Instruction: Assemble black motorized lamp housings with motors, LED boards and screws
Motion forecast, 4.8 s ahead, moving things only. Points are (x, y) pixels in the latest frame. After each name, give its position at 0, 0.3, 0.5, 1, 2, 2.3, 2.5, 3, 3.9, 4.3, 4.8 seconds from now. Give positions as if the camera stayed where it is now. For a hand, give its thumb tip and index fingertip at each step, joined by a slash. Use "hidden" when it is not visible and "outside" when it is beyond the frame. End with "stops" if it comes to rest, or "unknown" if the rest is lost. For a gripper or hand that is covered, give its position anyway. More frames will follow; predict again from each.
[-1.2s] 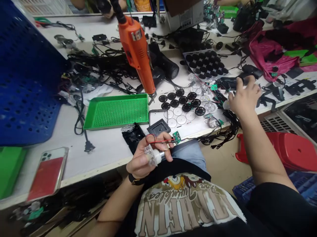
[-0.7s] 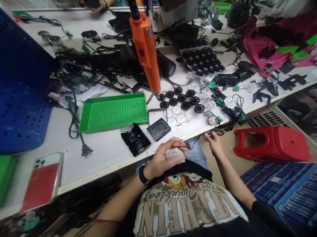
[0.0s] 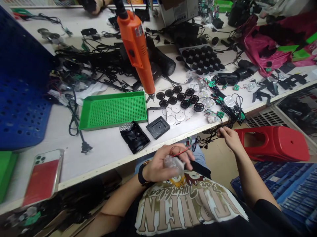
motor and LED module with wired green circuit board: (174, 164) (123, 177) (123, 170) (142, 154) (160, 124) (161, 123) (160, 126) stops
black perforated disc: (199, 107) (199, 107) (199, 107) (199, 107) (199, 107) (197, 110) (196, 112) (195, 111) (195, 112) (193, 113) (191, 114)
left hand: (180, 173)/(186, 165) (109, 174)/(131, 172) (104, 169)/(130, 167) (120, 143)/(140, 143) (155, 122)/(157, 121) (154, 123)/(153, 119) (183, 129)/(182, 122) (193, 130)/(194, 126) stops
right hand: (219, 127)/(218, 133) (209, 132)/(213, 136) (184, 140)/(182, 137) (154, 160)/(151, 151) (176, 118)/(175, 113) (194, 111)/(198, 103) (192, 114)/(196, 108) (189, 113)/(196, 109) (193, 117)/(194, 109) (194, 116)/(193, 111) (194, 116)/(194, 116)

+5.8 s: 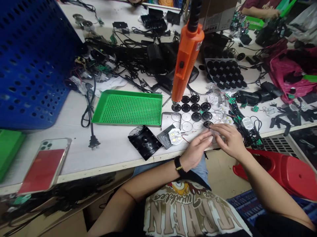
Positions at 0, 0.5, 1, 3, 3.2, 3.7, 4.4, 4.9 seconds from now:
black perforated disc: (208, 124) (208, 124) (187, 136) hidden outside (142, 146) (168, 156) (169, 154)
orange electric screwdriver: (186, 62) (186, 62) (186, 62) (184, 83) (207, 63) (199, 72) (202, 125) (200, 127)
left hand: (212, 139)/(214, 132) (214, 139)/(215, 131) (188, 155)/(184, 151) outside (0, 169)/outside (153, 150)/(146, 136) (177, 166)/(175, 146) (176, 162)/(175, 144)
right hand: (215, 133)/(209, 128) (213, 127)/(209, 126) (190, 131)/(191, 131) (170, 90)/(177, 71) (179, 76)/(188, 71) (178, 74)/(183, 76) (189, 129)/(186, 116) (191, 131)/(187, 120)

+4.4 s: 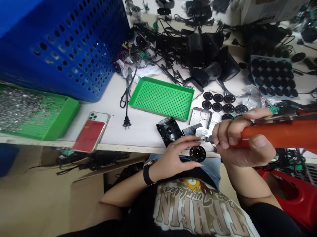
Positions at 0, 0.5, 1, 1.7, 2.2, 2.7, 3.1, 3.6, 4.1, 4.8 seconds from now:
motor and LED module with wired green circuit board: (202, 134) (202, 134) (203, 139) (203, 138) (204, 137) (204, 138) (204, 138) (205, 141) (210, 154) (190, 170)
black perforated disc: (198, 153) (197, 152) (205, 136) (205, 135) (205, 135) (206, 135) (206, 136) (205, 138) (203, 149) (188, 160)
orange electric screwdriver: (277, 134) (273, 137) (294, 142) (271, 143) (261, 140) (258, 134) (267, 131) (282, 73) (232, 40) (232, 40)
left hand: (202, 166)/(204, 145) (200, 161)/(204, 144) (208, 143)/(208, 129) (210, 142)/(208, 127) (209, 140)/(208, 128) (209, 140)/(209, 129) (208, 140)/(210, 130) (208, 144)/(210, 126) (211, 162)/(210, 137) (178, 177)/(197, 152)
right hand: (256, 135)/(253, 119) (255, 138)/(252, 124) (298, 138)/(299, 118) (251, 134)/(258, 121) (243, 132)/(250, 121) (236, 127)/(239, 123) (234, 125)/(240, 116) (240, 106)/(269, 90) (213, 164)/(220, 149) (203, 169)/(199, 175)

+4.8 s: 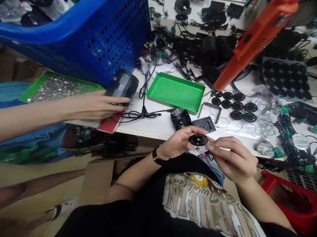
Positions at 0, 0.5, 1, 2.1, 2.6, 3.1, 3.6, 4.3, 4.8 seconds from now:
motor and LED module with wired green circuit board: (200, 149) (195, 145) (208, 137) (192, 124) (190, 125) stops
black perforated disc: (199, 140) (196, 138) (210, 129) (193, 117) (191, 118) stops
black lamp housing shell: (181, 120) (181, 120) (183, 124) (190, 130) stops
left hand: (191, 147)/(206, 134) (190, 140)/(204, 134) (179, 119)/(169, 107) (184, 115)/(197, 117) (183, 116)/(197, 119) (183, 116)/(198, 119) (181, 118)/(195, 119) stops
right hand: (211, 151)/(208, 151) (205, 149)/(203, 150) (214, 136)/(216, 138) (199, 124)/(203, 125) (198, 123)/(201, 124) (198, 123)/(201, 125) (198, 123)/(200, 125) stops

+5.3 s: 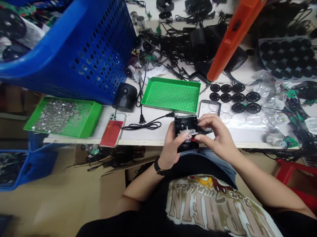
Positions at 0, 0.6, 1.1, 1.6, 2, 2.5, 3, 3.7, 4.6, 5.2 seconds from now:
motor and LED module with wired green circuit board: (189, 136) (193, 141) (189, 129) (188, 127) (191, 129) stops
black lamp housing shell: (186, 131) (191, 132) (191, 133) (191, 131) (193, 133) (192, 135) stops
left hand: (188, 131)/(185, 122) (194, 142)/(183, 120) (183, 118)/(192, 116) (177, 116)/(195, 118) (184, 117)/(195, 118) (180, 120)/(188, 116) (176, 119)/(198, 120) (179, 118)/(198, 121) stops
right hand: (194, 136)/(198, 128) (197, 142)/(191, 131) (197, 123)/(193, 134) (197, 117)/(194, 135) (199, 124)/(201, 126) (202, 126)/(201, 130) (199, 125)/(201, 126) stops

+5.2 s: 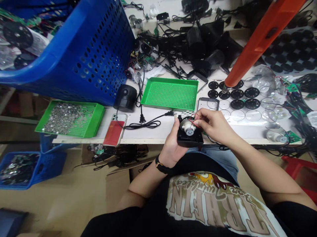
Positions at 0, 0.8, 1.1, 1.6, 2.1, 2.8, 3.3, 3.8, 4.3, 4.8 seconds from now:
motor and LED module with wired green circuit board: (188, 128) (187, 127) (187, 128) (188, 130) (188, 143) (189, 140) (186, 121) (185, 122) (186, 119) (189, 125)
black perforated disc: (188, 119) (187, 119) (187, 120) (189, 122) hidden hidden hidden (185, 114) (185, 112) (188, 117)
black lamp housing shell: (190, 132) (190, 133) (190, 133) (191, 134) (186, 132) (187, 132) (187, 125) (187, 125) (188, 124) (191, 128)
left hand: (178, 115)/(195, 118) (178, 117)/(194, 119) (178, 118)/(193, 119) (181, 118)/(194, 120) (195, 148)/(178, 120) (192, 139)/(180, 121) (187, 111)/(188, 110) (174, 104)/(193, 105) (177, 104)/(192, 103) (181, 108)/(195, 110)
right hand: (195, 122)/(197, 123) (195, 122)/(196, 123) (195, 123)/(196, 124) (197, 124)/(198, 127) (194, 145)/(197, 120) (192, 142)/(190, 135) (201, 114)/(189, 122) (209, 117)/(199, 116) (205, 118)/(198, 113) (194, 120)/(196, 119)

